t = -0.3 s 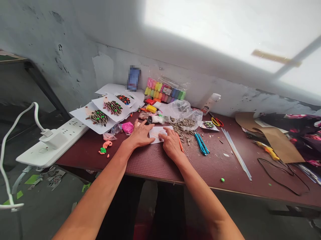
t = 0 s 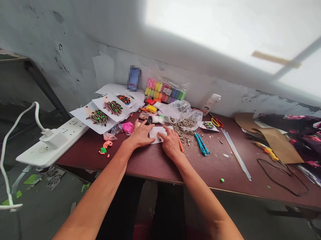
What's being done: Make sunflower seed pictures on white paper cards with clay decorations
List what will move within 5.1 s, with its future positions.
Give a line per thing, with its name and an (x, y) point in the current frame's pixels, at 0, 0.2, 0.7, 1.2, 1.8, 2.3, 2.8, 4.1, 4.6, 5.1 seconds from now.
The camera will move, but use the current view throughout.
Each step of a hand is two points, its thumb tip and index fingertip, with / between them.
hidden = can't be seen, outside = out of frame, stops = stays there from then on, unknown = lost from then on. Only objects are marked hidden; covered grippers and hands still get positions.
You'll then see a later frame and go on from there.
right hand: (163, 137)/(157, 134) (162, 137)/(156, 136) (160, 139)/(152, 136) (160, 139)/(152, 136) (157, 138)/(149, 134) (156, 138)/(151, 134) (158, 139)/(150, 136) (159, 138)/(151, 134) (160, 139)/(153, 137) (168, 138)/(159, 136)

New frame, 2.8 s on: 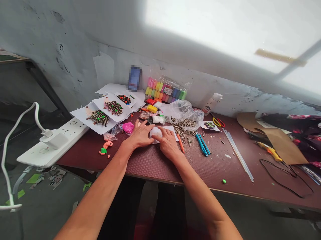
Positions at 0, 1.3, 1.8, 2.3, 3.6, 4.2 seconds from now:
right hand: (158, 139)/(151, 136) (159, 138)/(152, 134) (161, 140)/(154, 137) (169, 138)/(160, 136) (161, 134)/(157, 133) (157, 136)/(152, 137)

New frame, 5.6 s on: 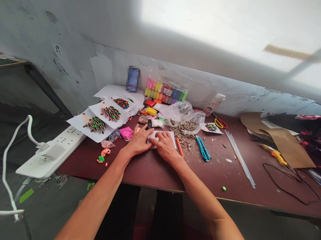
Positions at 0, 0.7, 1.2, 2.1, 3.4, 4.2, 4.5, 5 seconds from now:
right hand: (154, 141)/(149, 140) (157, 141)/(151, 139) (157, 141)/(151, 140) (158, 141)/(153, 141) (159, 140)/(155, 139) (163, 139)/(158, 137) (160, 140)/(156, 138) (163, 140)/(158, 137)

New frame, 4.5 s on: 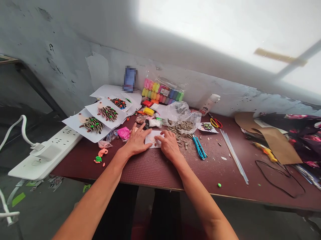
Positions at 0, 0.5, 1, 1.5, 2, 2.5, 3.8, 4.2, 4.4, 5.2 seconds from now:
right hand: (158, 140)/(154, 137) (161, 139)/(155, 137) (160, 141)/(154, 141) (159, 141)/(151, 140) (157, 142)/(149, 141) (156, 142)/(148, 140) (157, 143)/(149, 141) (160, 141)/(153, 142) stops

